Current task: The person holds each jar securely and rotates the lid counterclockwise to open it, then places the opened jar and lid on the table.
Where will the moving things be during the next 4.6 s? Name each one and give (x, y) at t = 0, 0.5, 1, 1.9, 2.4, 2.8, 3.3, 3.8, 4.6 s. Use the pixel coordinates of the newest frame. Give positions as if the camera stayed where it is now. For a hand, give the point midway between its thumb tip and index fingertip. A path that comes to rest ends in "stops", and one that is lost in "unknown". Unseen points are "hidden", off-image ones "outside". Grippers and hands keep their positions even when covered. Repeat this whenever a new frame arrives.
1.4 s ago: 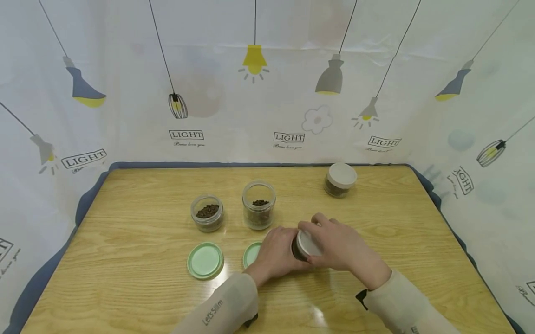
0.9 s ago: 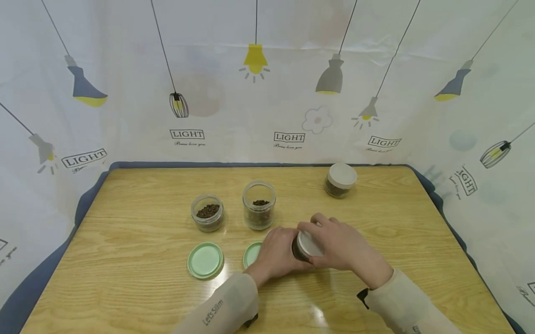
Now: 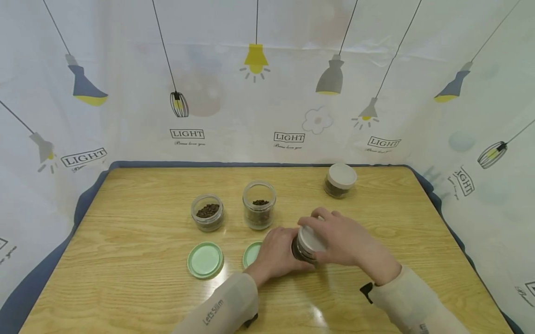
small clear jar of coffee beans: (303, 250) (303, 250) (304, 243) (310, 214) stops
small gray jar lid: (313, 240) (316, 238) (322, 240) (330, 248) (329, 254) (328, 256) (331, 250) (320, 250) (309, 256)
left hand: (310, 247) (311, 246) (312, 239) (309, 212) (303, 210) (301, 210) (297, 222) (292, 231) (287, 232)
right hand: (305, 235) (308, 234) (314, 236) (319, 242) (319, 249) (319, 250) (324, 245) (316, 244) (309, 253)

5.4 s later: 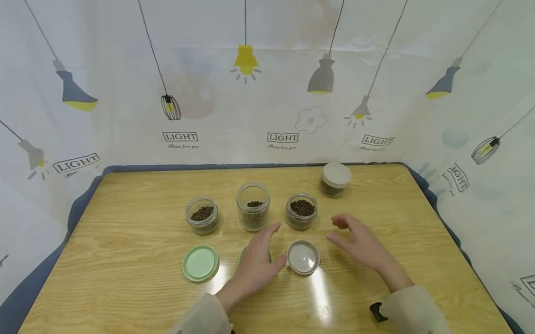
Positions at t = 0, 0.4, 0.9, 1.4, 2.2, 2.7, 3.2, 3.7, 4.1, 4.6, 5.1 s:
wide clear jar of coffee beans: (334, 186) (334, 186) (334, 186) (335, 187) (336, 190) (347, 216) (345, 245) (345, 251) stops
wide gray jar lid: (337, 173) (337, 173) (337, 173) (337, 175) (339, 179) (350, 205) (349, 235) stops
left hand: (282, 235) (283, 237) (285, 238) (288, 238) (292, 240) (296, 240) (309, 239) (329, 236) (343, 233) (349, 235) (351, 237)
right hand: (327, 222) (341, 198) (339, 189) (335, 183) (334, 185) (344, 207) (340, 235) (338, 239) stops

